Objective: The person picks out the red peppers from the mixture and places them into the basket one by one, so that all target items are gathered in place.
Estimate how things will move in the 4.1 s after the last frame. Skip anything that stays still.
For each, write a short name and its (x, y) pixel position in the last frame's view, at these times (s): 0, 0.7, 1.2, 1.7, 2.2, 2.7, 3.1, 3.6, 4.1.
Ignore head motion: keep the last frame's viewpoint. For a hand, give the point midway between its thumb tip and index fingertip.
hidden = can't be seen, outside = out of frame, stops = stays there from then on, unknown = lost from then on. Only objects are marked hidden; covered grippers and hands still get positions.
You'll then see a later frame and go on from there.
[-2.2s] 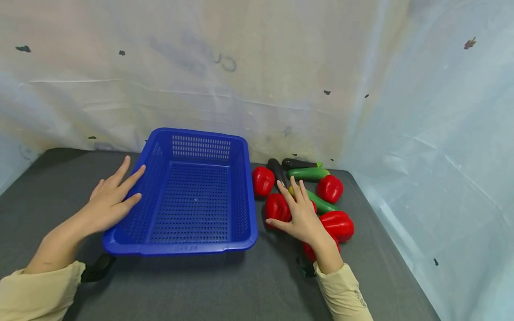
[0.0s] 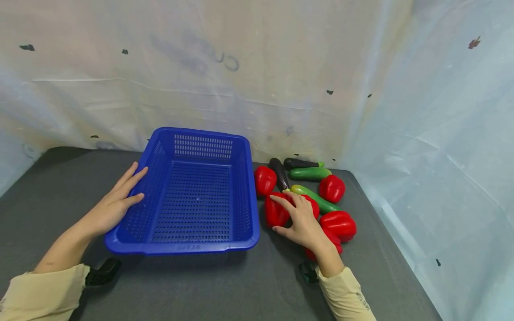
red bell pepper: (279, 210) (279, 200) (280, 190) (275, 178) (268, 169) (258, 158) (249, 150) (229, 148) (211, 147)
right hand: (268, 213) (269, 204) (271, 193) (265, 182) (258, 173) (248, 162) (237, 155) unknown

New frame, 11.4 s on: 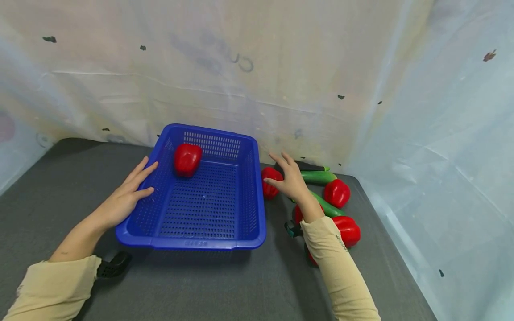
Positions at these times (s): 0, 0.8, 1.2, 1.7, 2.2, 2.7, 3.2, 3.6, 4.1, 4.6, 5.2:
red bell pepper: (271, 183) (271, 182) (271, 182) (271, 180) (275, 167) (274, 159) (267, 148) (256, 145) (244, 146) (232, 149) (221, 157)
right hand: (263, 167) (262, 179) (261, 181) (261, 178) (266, 166) (265, 157) (258, 147) (247, 143) (235, 143) (222, 146) (211, 154)

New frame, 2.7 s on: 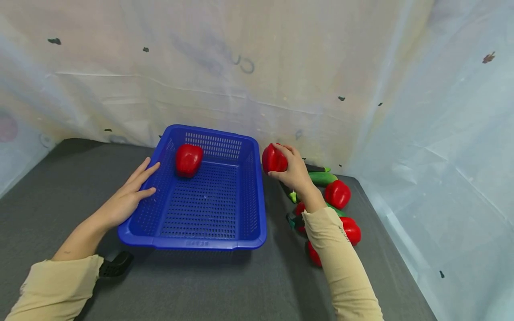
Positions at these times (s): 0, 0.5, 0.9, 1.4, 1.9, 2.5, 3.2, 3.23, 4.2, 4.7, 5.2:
red bell pepper: (275, 160) (268, 149) (257, 146) (245, 146) (233, 150) (222, 157) (219, 162) (219, 162) (221, 164) stops
right hand: (266, 158) (258, 148) (248, 144) (236, 144) (223, 147) (212, 154) (209, 162) (210, 162) (212, 163) (214, 158) (218, 154)

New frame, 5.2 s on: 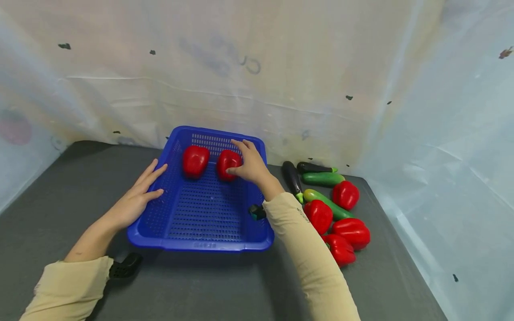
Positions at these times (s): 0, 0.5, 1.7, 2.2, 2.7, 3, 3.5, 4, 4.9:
right hand: (224, 155) (227, 151) (256, 162) (270, 171) (281, 180) (287, 186) (294, 194) (301, 202) (310, 211)

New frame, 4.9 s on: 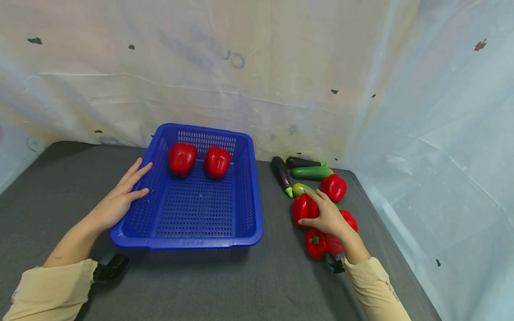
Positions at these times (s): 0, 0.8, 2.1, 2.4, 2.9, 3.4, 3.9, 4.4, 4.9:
red bell pepper: (306, 210) (305, 211) (297, 194) (293, 190) (286, 179) (276, 169) (265, 164) (248, 159) (231, 157)
right hand: (298, 206) (297, 207) (287, 191) (284, 186) (276, 175) (267, 166) (255, 160) (237, 155) (219, 154)

